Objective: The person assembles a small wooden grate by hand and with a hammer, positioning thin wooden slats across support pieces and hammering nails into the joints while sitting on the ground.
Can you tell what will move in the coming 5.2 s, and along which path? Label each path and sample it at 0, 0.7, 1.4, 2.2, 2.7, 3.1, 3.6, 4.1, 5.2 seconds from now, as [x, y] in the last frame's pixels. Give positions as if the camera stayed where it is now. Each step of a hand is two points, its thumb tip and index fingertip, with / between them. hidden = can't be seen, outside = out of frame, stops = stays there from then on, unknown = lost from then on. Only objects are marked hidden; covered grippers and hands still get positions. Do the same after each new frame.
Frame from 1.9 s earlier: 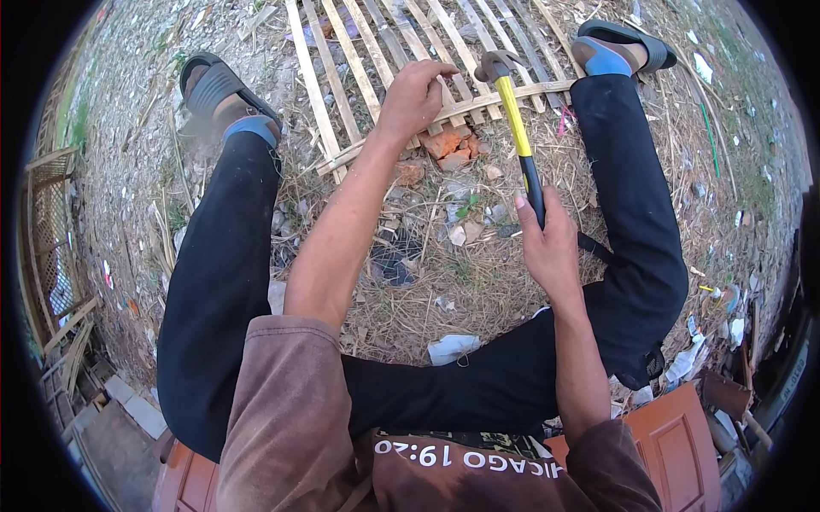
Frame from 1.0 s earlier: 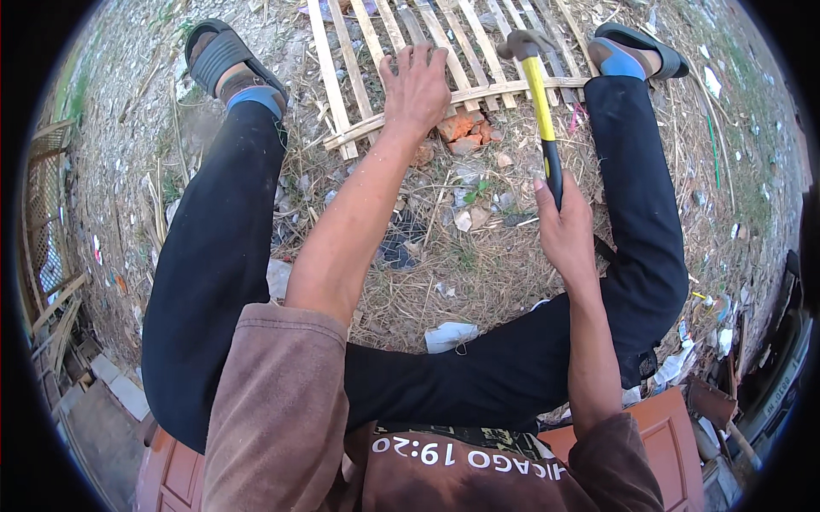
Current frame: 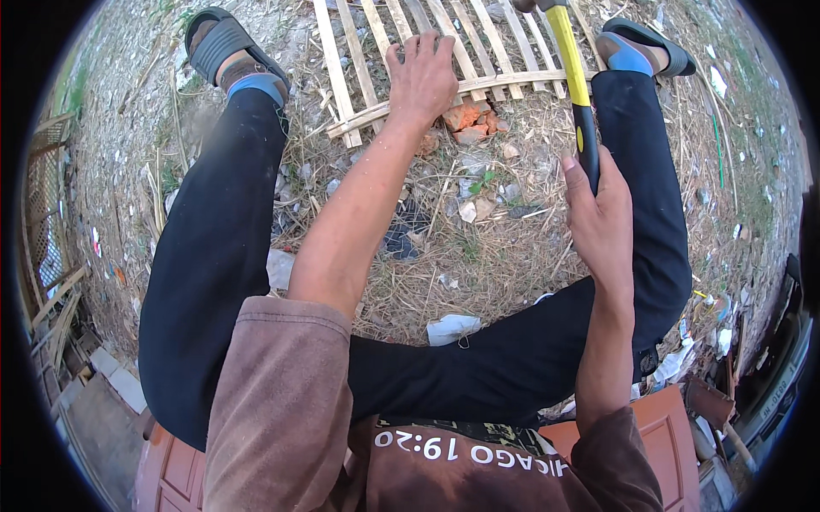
claw hammer with yellow and black handle: [579, 92] [567, 114] [553, 117] [587, 101] [547, 121] [546, 130] [555, 115] [635, 94] [600, 102]
right hand: [568, 162]/[576, 178] [555, 178]/[566, 188] [552, 178]/[567, 194] [558, 172]/[567, 180] [552, 185]/[562, 194] [560, 192]/[567, 193] [556, 184]/[563, 184] [578, 172]/[582, 181] [567, 182]/[566, 173]

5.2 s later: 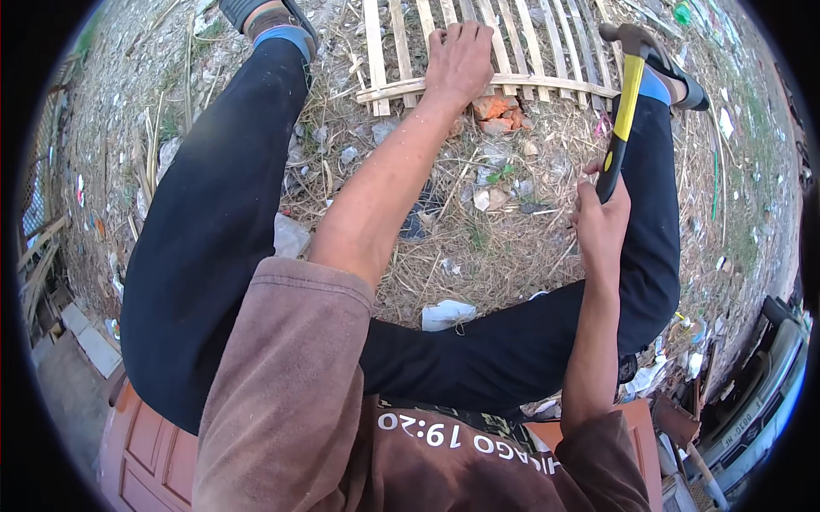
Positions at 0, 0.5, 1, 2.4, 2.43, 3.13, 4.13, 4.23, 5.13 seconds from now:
claw hammer with yellow and black handle: [624, 118] [584, 188] [584, 193] [586, 191] [587, 191] [592, 203] [561, 152] [548, 141] [697, 81]
wooden slat grate: [487, 26] [486, 20] [510, 7] [512, 13] [512, 13] [507, 3] outside outside [462, 26]
left hand: [477, 50]/[487, 30] [489, 93]/[490, 57] [474, 72]/[473, 40] [437, 87]/[441, 57] [439, 90]/[442, 59] [471, 102]/[468, 73] [469, 108]/[471, 79] [471, 108]/[471, 79] [438, 55]/[443, 39]
right hand: [581, 185]/[581, 177] [546, 242]/[547, 239] [547, 243]/[546, 239] [546, 246]/[546, 240] [546, 246]/[546, 240] [545, 260]/[549, 254] [537, 209]/[537, 218] [531, 197]/[534, 207] [643, 138]/[640, 153]

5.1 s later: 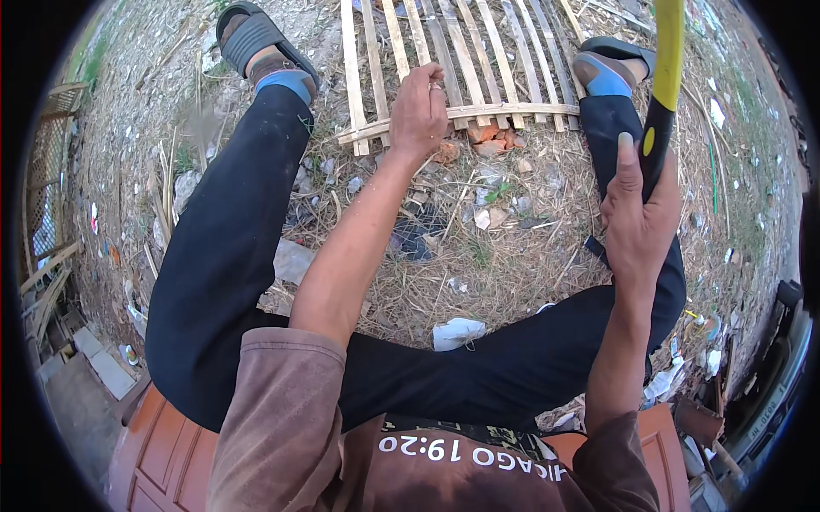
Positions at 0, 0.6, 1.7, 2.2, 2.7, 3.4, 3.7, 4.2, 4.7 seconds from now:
claw hammer with yellow and black handle: [666, 77] [673, 151] [591, 128] [613, 126] [616, 164] [617, 300] [599, 285] [577, 266] [572, 255]
left hand: [433, 86]/[436, 71] [420, 73]/[421, 60] [430, 76]/[432, 62] [427, 76]/[427, 65] [487, 122]/[478, 98] [467, 113]/[459, 87] [460, 119]/[451, 94] [464, 120]/[458, 95] [462, 124]/[456, 98]
right hand: [621, 141]/[622, 157] [583, 173]/[582, 194] [561, 183]/[567, 197] [576, 184]/[584, 197] [574, 218]/[582, 229] [553, 337]/[560, 352] [539, 329]/[549, 344] [523, 319]/[536, 330] [528, 302]/[538, 315]

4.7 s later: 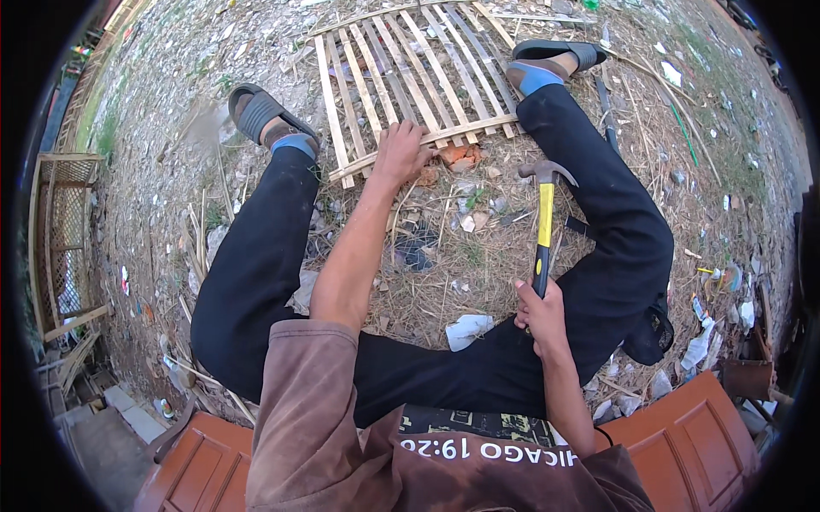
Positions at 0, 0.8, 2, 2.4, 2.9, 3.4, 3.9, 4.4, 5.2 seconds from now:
claw hammer with yellow and black handle: [545, 230] [538, 225] [553, 90] [523, 56] [487, 95] [490, 95] [503, 110] [547, 122] [543, 167]
left hand: [433, 154]/[424, 134] [425, 154]/[414, 134] [265, 283]/[259, 272] [243, 303]/[235, 295] [255, 298]/[252, 294] [245, 295]/[241, 289] [228, 282]/[227, 287] [199, 164]/[197, 158] [458, 114]/[451, 115]
right hand: [517, 281]/[530, 292] [513, 275]/[526, 285] [557, 142]/[563, 150] [536, 98]/[544, 105] [512, 141]/[521, 144] [515, 144]/[524, 148] [520, 161]/[532, 166] [545, 177]/[557, 184] [527, 218]/[539, 227]

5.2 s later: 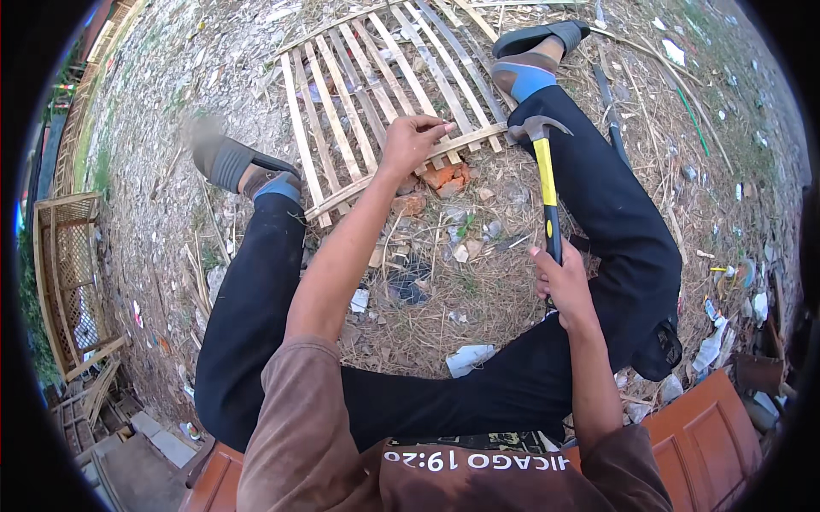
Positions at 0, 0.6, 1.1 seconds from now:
claw hammer with yellow and black handle: [548, 189] [534, 198] [532, 199]
small metal nail: [447, 125] [459, 132] [463, 135]

